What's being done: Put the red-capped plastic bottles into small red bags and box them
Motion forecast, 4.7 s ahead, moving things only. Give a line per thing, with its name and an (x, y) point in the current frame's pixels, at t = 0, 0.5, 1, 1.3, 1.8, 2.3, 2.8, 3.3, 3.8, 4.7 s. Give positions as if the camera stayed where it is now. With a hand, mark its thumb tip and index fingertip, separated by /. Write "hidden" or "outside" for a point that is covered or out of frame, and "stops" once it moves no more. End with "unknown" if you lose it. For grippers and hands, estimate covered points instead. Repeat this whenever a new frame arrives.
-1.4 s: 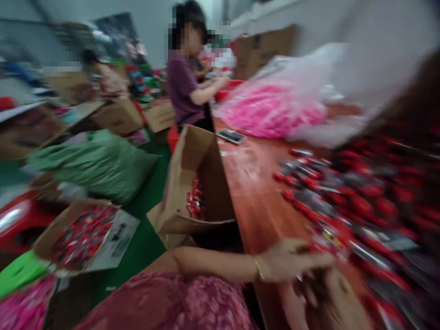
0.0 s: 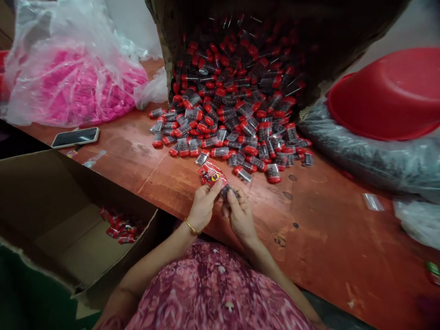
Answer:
small red printed bag: (217, 180) (220, 177) (220, 183) (163, 177) hidden hidden hidden hidden hidden hidden
red-capped plastic bottle: (226, 189) (227, 187) (224, 187) (163, 177) hidden hidden hidden hidden hidden hidden
red-capped plastic bottle: (243, 173) (243, 173) (243, 173) (243, 173) (239, 174) (243, 175) (243, 175) (243, 175) (242, 183) (231, 199)
left hand: (224, 180)/(224, 190) (227, 181)/(228, 191) (228, 187)/(229, 197) (164, 178)/(177, 182) (214, 184)/(211, 175) (211, 180)/(212, 177) (225, 179)/(222, 181) (226, 182)/(223, 185) (219, 174)/(215, 179) (222, 178)/(220, 186)
right hand: (230, 190)/(226, 193) (229, 189)/(226, 191) (221, 194)/(228, 199) (234, 182)/(235, 182) (241, 180)/(241, 173) (227, 183)/(230, 176) (229, 181)/(224, 189) (228, 183)/(222, 189) (242, 183)/(244, 184) (235, 200)/(234, 197)

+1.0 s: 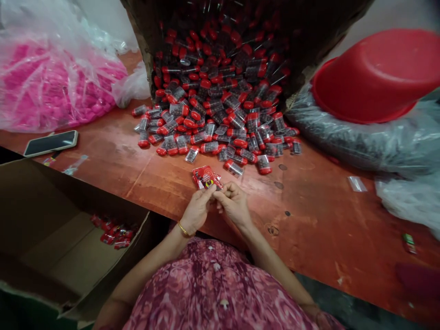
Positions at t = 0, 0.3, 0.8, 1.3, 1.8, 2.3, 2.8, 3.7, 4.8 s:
small red printed bag: (209, 181) (149, 179) hidden hidden hidden hidden hidden hidden hidden
red-capped plastic bottle: (214, 184) (149, 179) hidden hidden hidden hidden hidden hidden hidden
red-capped plastic bottle: (234, 168) (234, 168) (229, 168) (232, 170) (232, 170) (232, 170) (232, 178) (222, 196) (220, 185)
left hand: (217, 184)/(219, 194) (151, 180)/(165, 183) (204, 181)/(201, 172) (202, 177)/(203, 174) (214, 176)/(212, 178) (215, 179)/(213, 181) (208, 171)/(205, 176) (211, 175)/(210, 183) (216, 176)/(217, 179)
right hand: (211, 191)/(219, 195) (224, 177)/(226, 177) (232, 175)/(232, 167) (218, 180)/(220, 171) (218, 177)/(214, 186) (218, 179)/(213, 186) (233, 178)/(235, 178) (226, 196)/(225, 193) (219, 184)/(217, 183)

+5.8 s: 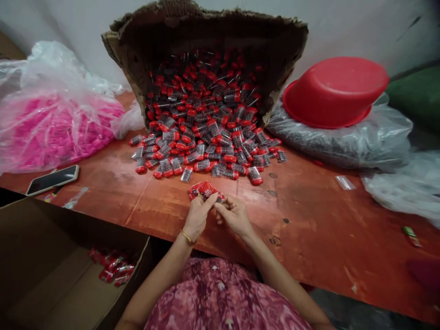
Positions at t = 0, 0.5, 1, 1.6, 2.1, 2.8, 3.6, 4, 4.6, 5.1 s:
small red printed bag: (209, 192) (125, 220) hidden hidden hidden hidden hidden hidden hidden hidden
red-capped plastic bottle: (214, 196) (126, 219) hidden hidden hidden hidden hidden hidden hidden hidden
red-capped plastic bottle: (255, 175) (253, 176) (243, 189) (227, 194) (230, 196) (229, 208) (224, 206) (222, 203) (218, 201) (211, 200)
left hand: (219, 193)/(218, 198) (123, 209)/(139, 203) (201, 195)/(200, 192) (207, 194)/(205, 188) (213, 193)/(211, 199) (210, 190)/(209, 195) (222, 199)/(217, 197) (217, 197)/(214, 196) (216, 195)/(216, 195) (211, 192)/(212, 192)
right hand: (212, 202)/(217, 209) (251, 181)/(253, 173) (250, 191)/(240, 184) (210, 192)/(217, 194) (213, 196)/(220, 201) (228, 213)/(224, 196) (226, 207)/(221, 187) (223, 205)/(221, 206) (216, 203)/(216, 206) (210, 204)/(211, 208)

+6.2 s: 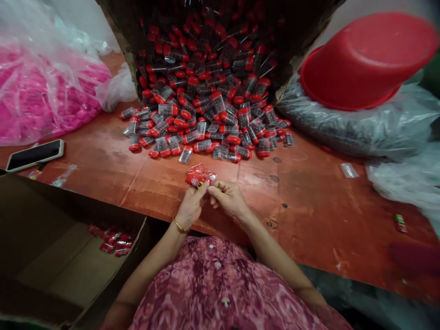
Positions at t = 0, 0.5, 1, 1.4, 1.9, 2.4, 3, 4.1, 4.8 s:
small red printed bag: (204, 179) (121, 180) stops
red-capped plastic bottle: (209, 182) (121, 180) stops
small red printed bag: hidden (202, 179) (204, 179) (207, 177) (211, 180) (209, 178) (216, 182) (214, 180) (210, 180)
red-capped plastic bottle: (232, 157) (230, 157) (231, 163) (237, 179) (240, 179) (239, 179) (243, 199) (235, 192) (216, 182)
left hand: (211, 181)/(213, 189) (143, 170)/(158, 167) (202, 177)/(202, 173) (206, 176)/(207, 170) (217, 183)/(213, 182) (212, 174)/(208, 176) (220, 180)/(214, 180) (227, 186)/(220, 182) (222, 184)/(220, 184)
right hand: (206, 188)/(210, 197) (229, 163)/(226, 157) (228, 166)/(227, 161) (212, 183)/(212, 177) (219, 181)/(219, 193) (235, 181)/(241, 180) (242, 200)/(239, 196) (229, 193)/(228, 192) (218, 187)/(226, 192)

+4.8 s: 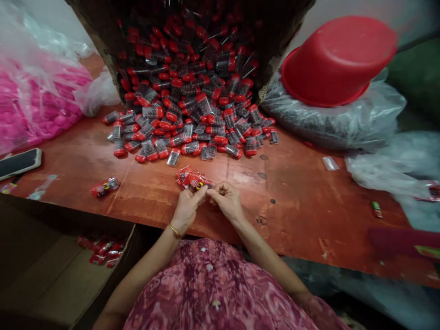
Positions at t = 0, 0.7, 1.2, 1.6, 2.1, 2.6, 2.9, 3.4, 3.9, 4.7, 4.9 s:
small red printed bag: (197, 182) (117, 191) stops
red-capped plastic bottle: (203, 184) (117, 191) stops
small red printed bag: hidden (192, 181) (194, 181) (194, 180) (197, 177) (200, 180) (202, 180) (203, 183) (198, 181) (192, 180) (195, 177)
red-capped plastic bottle: (250, 147) (251, 148) (237, 179) (237, 177) (237, 177) (238, 177) (231, 178) (221, 198) (213, 192) (201, 190) (202, 185)
left hand: (210, 185)/(209, 185) (122, 182)/(130, 179) (192, 180)/(192, 175) (193, 179)/(193, 175) (203, 179)/(202, 180) (200, 177)/(198, 180) (203, 177)/(202, 181) (206, 181)/(205, 184) (212, 185)/(206, 182) (211, 184)/(211, 184) (209, 182)/(212, 182)
right hand: (206, 188)/(215, 193) (253, 150)/(244, 140) (250, 184)/(239, 171) (208, 184)/(208, 179) (208, 179)/(208, 190) (245, 179)/(242, 167) (234, 181)/(234, 178) (229, 197)/(227, 204) (222, 192)/(217, 197) (209, 192)/(205, 192) (213, 187)/(207, 192)

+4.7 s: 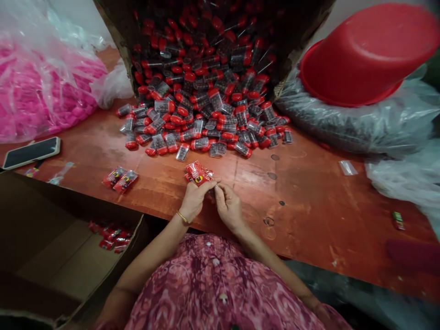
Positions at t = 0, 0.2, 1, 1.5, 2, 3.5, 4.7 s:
small red printed bag: (199, 175) (203, 172) (199, 180) (168, 177) (131, 188) stops
red-capped plastic bottle: (208, 185) (209, 180) (202, 182) (168, 177) (131, 188) stops
small red printed bag: hidden hidden hidden (198, 176) (200, 177) (203, 176) (213, 175)
red-capped plastic bottle: (243, 149) (243, 149) (243, 149) (243, 149) (242, 167) stops
left hand: (218, 180)/(218, 180) (217, 178)/(220, 179) (203, 172)/(207, 174) (172, 169)/(183, 174) (201, 173)/(196, 167) (198, 165)/(201, 166) (215, 169)/(211, 172)
right hand: (216, 188)/(211, 188) (220, 183)/(214, 188) (207, 184)/(203, 187) (206, 169)/(209, 176) (248, 174)/(236, 171) (213, 175)/(209, 174) (241, 173)/(244, 174)

